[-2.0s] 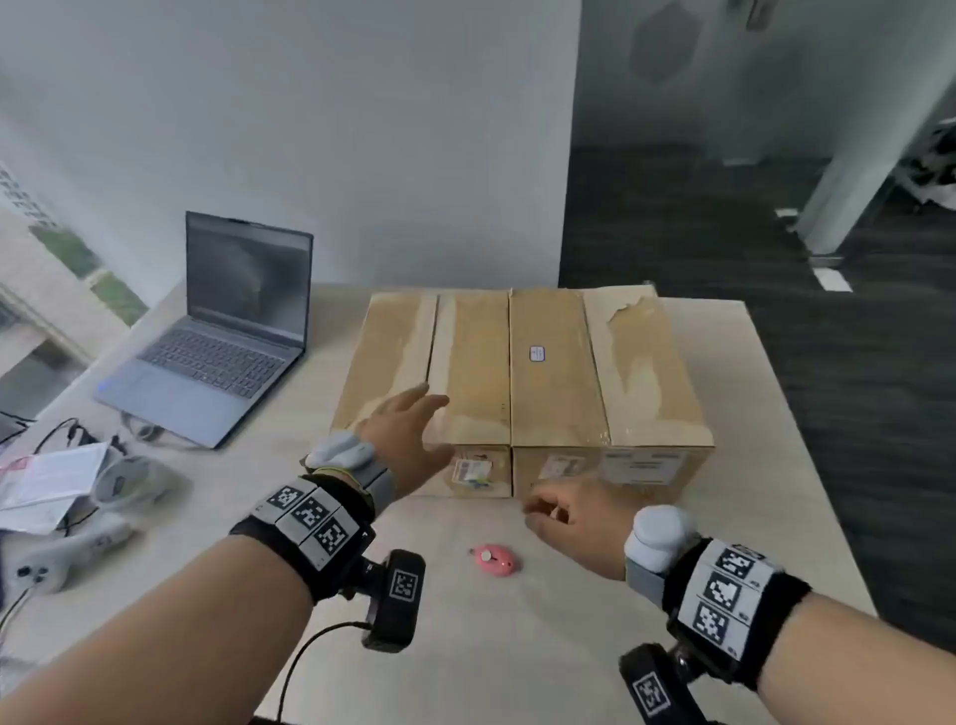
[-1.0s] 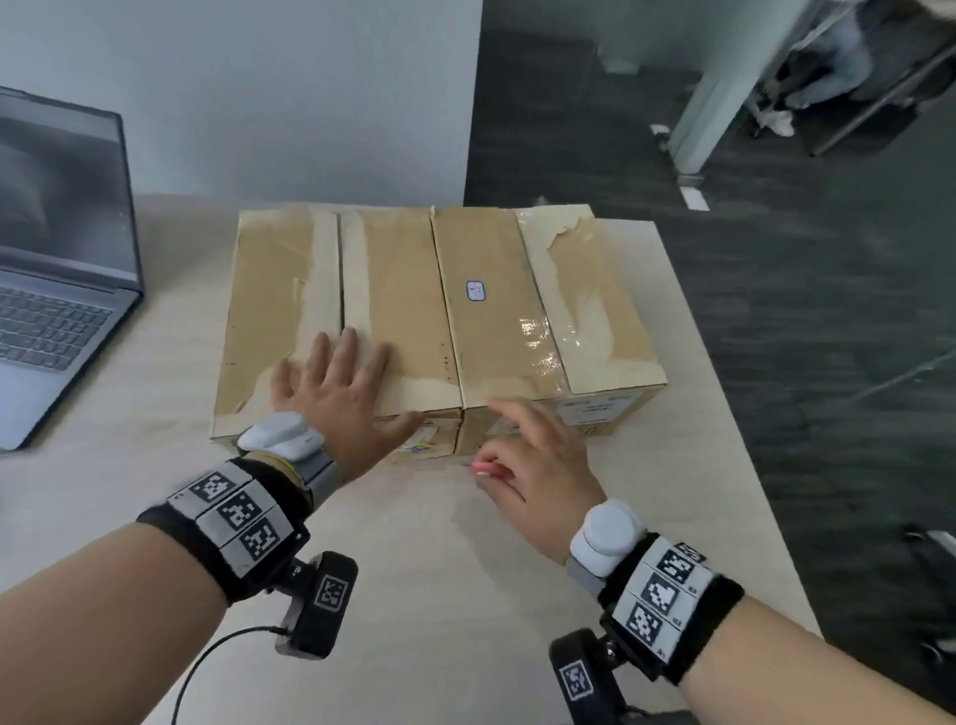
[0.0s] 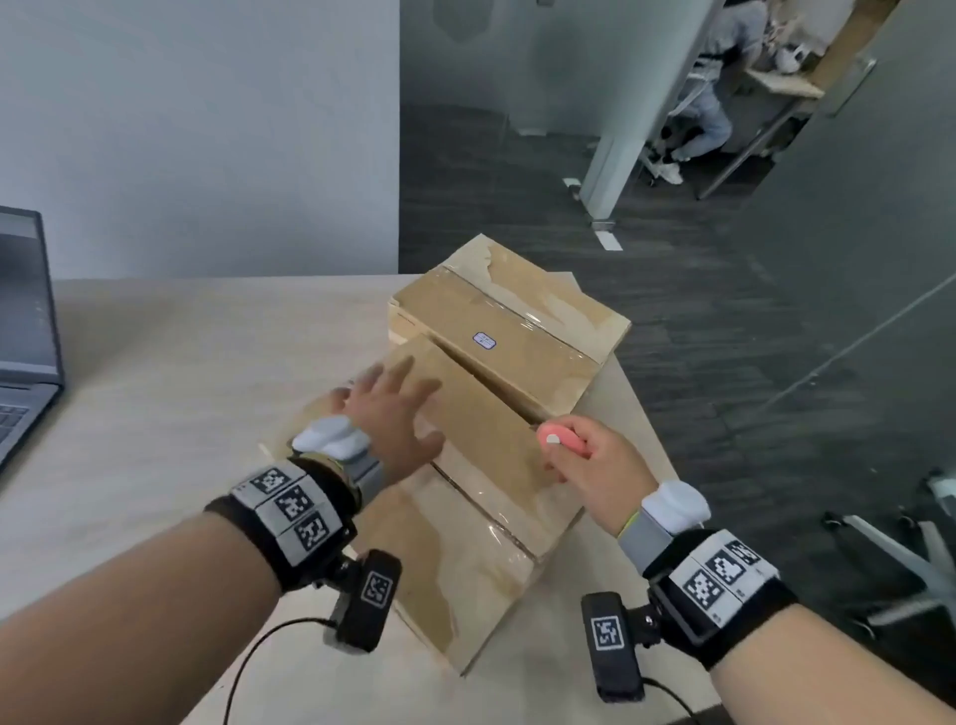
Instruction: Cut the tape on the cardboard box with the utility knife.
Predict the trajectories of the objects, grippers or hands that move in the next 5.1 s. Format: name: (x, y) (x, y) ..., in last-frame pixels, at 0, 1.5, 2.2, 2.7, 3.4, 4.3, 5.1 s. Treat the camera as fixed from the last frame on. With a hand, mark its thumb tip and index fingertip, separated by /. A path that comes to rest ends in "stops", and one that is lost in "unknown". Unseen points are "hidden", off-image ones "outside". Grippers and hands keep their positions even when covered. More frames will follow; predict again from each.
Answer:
plain cardboard box: (445, 493) (521, 633) outside outside (563, 713) (607, 718) (614, 724)
small pink utility knife: (560, 438) (432, 589) (502, 688) (595, 722) outside outside outside
left hand: (442, 436)/(437, 379) (437, 656)/(456, 519) outside/(479, 582) outside/(483, 583) outside/(559, 608) outside/(702, 684) outside/(687, 719)
right hand: (547, 441)/(536, 436) (433, 590)/(418, 578) (502, 680)/(487, 669) (589, 713)/(574, 704) (646, 718)/(635, 715) outside/(781, 694) (765, 724)/(758, 704)

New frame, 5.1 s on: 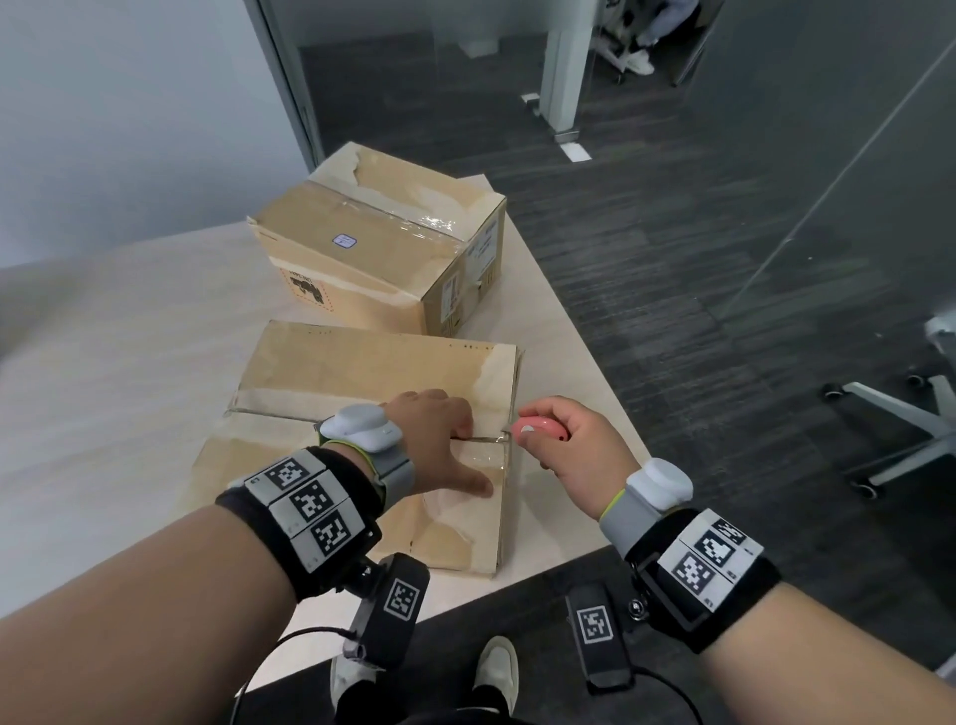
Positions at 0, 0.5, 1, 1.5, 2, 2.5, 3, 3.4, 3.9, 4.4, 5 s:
plain cardboard box: (366, 433) (370, 432) (367, 432) (370, 432) (369, 434) (371, 433) (371, 435) (380, 436) (448, 461) (402, 456) (396, 454)
small pink utility knife: (539, 429) (535, 434) (529, 456) (555, 426) (543, 411) (534, 415) (538, 441) (532, 403) (409, 411) (300, 419) (264, 426)
left hand: (496, 490)/(463, 441) (483, 474)/(481, 442) (486, 439)/(470, 449) (486, 443)/(477, 393) (484, 432)/(518, 383) (487, 427)/(519, 382) (475, 426)/(495, 382) (318, 404)/(289, 353) (337, 414)/(353, 381) (302, 408)/(300, 421) (273, 417)/(267, 426)
right hand: (521, 428)/(516, 415) (520, 431)/(511, 414) (517, 458)/(504, 451) (548, 421)/(538, 408) (532, 404)/(528, 391) (520, 411)/(516, 403) (532, 440)/(527, 435) (528, 400)/(524, 396) (403, 408)/(408, 398) (334, 430)/(340, 424) (288, 501)/(340, 446)

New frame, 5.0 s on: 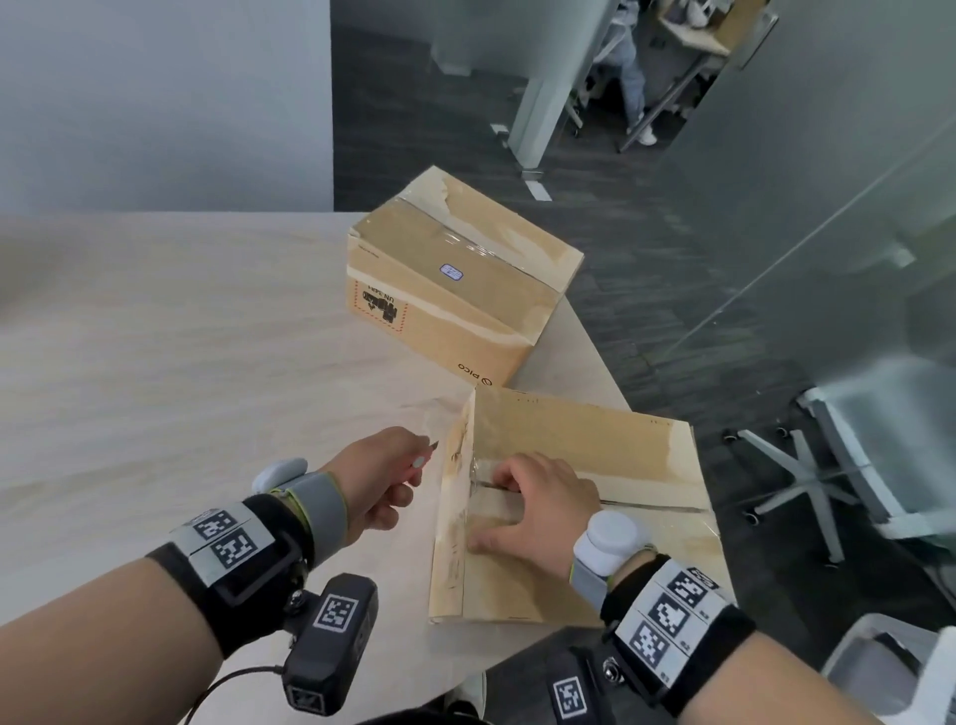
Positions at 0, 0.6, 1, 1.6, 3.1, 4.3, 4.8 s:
small pink utility knife: (418, 462) (446, 457) (456, 456) (459, 456) (428, 450) (457, 468) (386, 484)
left hand: (428, 453)/(422, 463) (456, 464)/(460, 437) (469, 464)/(477, 445) (470, 477)/(479, 461) (438, 450)/(436, 430) (466, 464)/(456, 453) (408, 487)/(388, 472)
right hand: (465, 543)/(491, 486) (462, 544)/(508, 512) (464, 543)/(507, 514) (466, 543)/(502, 510) (498, 491)/(491, 413) (505, 471)/(476, 392) (506, 482)/(480, 414)

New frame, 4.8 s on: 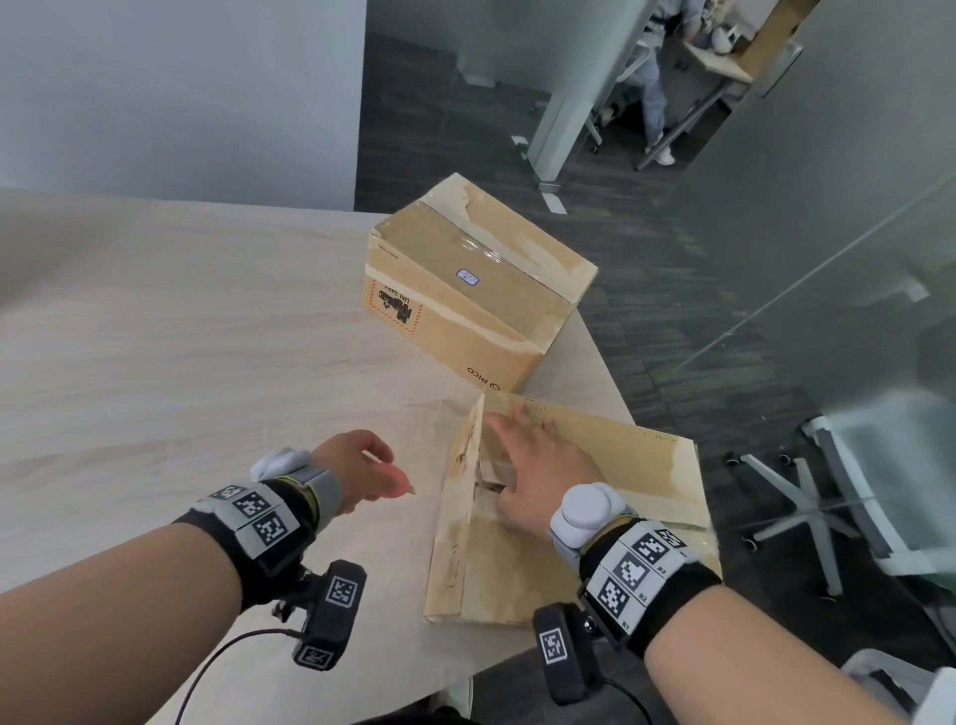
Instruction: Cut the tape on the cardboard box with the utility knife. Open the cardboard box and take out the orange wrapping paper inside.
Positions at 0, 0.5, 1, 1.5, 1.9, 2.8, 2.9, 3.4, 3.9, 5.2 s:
plain cardboard box: (572, 508) (564, 509) (585, 535) outside (690, 673) (730, 703) (692, 675) (662, 663) (617, 517) (582, 452)
small pink utility knife: (391, 480) (346, 522) (350, 506) (354, 491) (357, 479) stops
left hand: (412, 484)/(393, 468) (357, 516)/(357, 490) (534, 583)/(531, 471) (645, 684)/(610, 669) (536, 683)/(576, 592) (569, 714)/(511, 572) outside/(488, 577) (559, 623)/(521, 538) (562, 389)/(568, 327) (526, 402)/(538, 346)
right hand: (508, 486)/(487, 418) (509, 485)/(484, 424) (575, 506)/(567, 476) (789, 618)/(763, 615) (659, 701)/(638, 614) (727, 692)/(710, 594) (701, 712)/(692, 617) (690, 672)/(709, 643) (612, 566)/(611, 554) (568, 428)/(576, 438)

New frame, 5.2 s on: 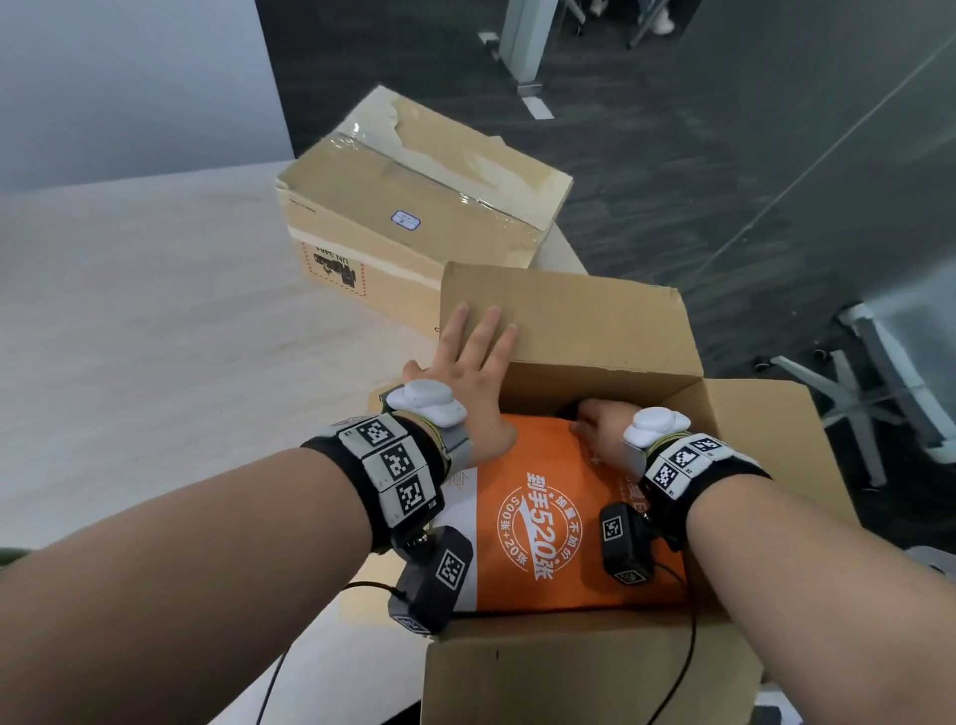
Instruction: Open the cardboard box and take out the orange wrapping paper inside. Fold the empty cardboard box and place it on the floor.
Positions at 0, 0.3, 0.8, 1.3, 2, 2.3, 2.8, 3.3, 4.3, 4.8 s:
plain cardboard box: (583, 501) (582, 515) (620, 576) (620, 576) (620, 576) (620, 576) (620, 576) (620, 576) (620, 576) (621, 528)
small pink utility knife: (284, 552) (284, 552) (284, 552) (284, 552) (284, 552) (284, 552) (284, 552) (296, 532) (589, 456) hidden
orange pack of A4 paper: (550, 516) (544, 516) (565, 536) (635, 517) (560, 301) (261, 357) (185, 403) (186, 404) (147, 403) (147, 403)
left hand: (501, 408)/(508, 325) (507, 423)/(506, 331) (589, 502)/(575, 432) (626, 505)/(626, 484) (469, 470)/(426, 395) (118, 415)/(136, 408) (92, 425)/(99, 437) (92, 435)/(50, 421) (535, 473)/(534, 478) (622, 661)/(625, 634)
right hand: (571, 423)/(584, 434) (580, 425)/(594, 436) (647, 476)/(622, 460) (845, 480)/(843, 443) (716, 451)/(652, 372) (350, 414)/(349, 353) (242, 418)/(240, 384) (227, 540)/(278, 519) (573, 455)/(573, 495) (755, 625)/(694, 583)

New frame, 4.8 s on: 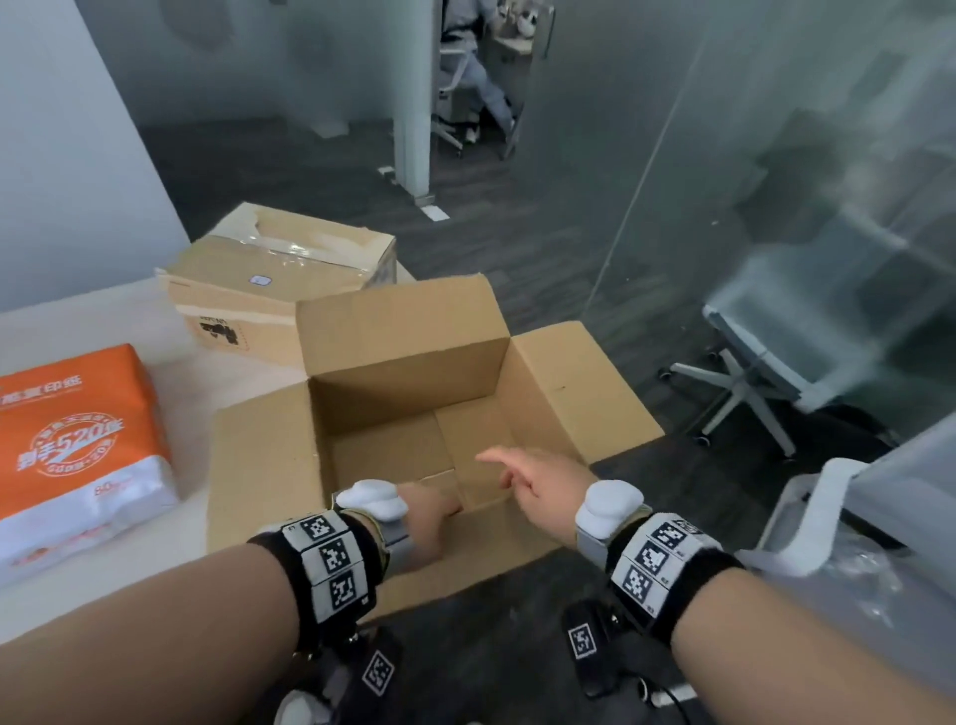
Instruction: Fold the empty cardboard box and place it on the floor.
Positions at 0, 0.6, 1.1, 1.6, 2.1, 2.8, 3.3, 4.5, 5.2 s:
plain cardboard box: (426, 441) (479, 403) (461, 419) (455, 411) (451, 408) (435, 316) (437, 387) (427, 448) (395, 420)
small pink utility knife: hidden hidden hidden (542, 329) (535, 315) (494, 331) (480, 493) (430, 421) (379, 394)
left hand: (440, 541)/(450, 529) (438, 390)/(449, 355) (384, 422)/(302, 437) (376, 401)/(339, 429) (370, 397)/(335, 427) (407, 260)/(303, 197) (507, 416)/(520, 293) (356, 434)/(324, 373) (333, 439)/(323, 355)
right hand: (522, 478)/(477, 462) (495, 409)/(506, 407) (493, 395)/(498, 296) (528, 333)/(522, 308) (518, 319)/(535, 325) (476, 338)/(507, 354) (471, 516)/(508, 508) (408, 418)/(400, 406) (342, 380)/(343, 383)

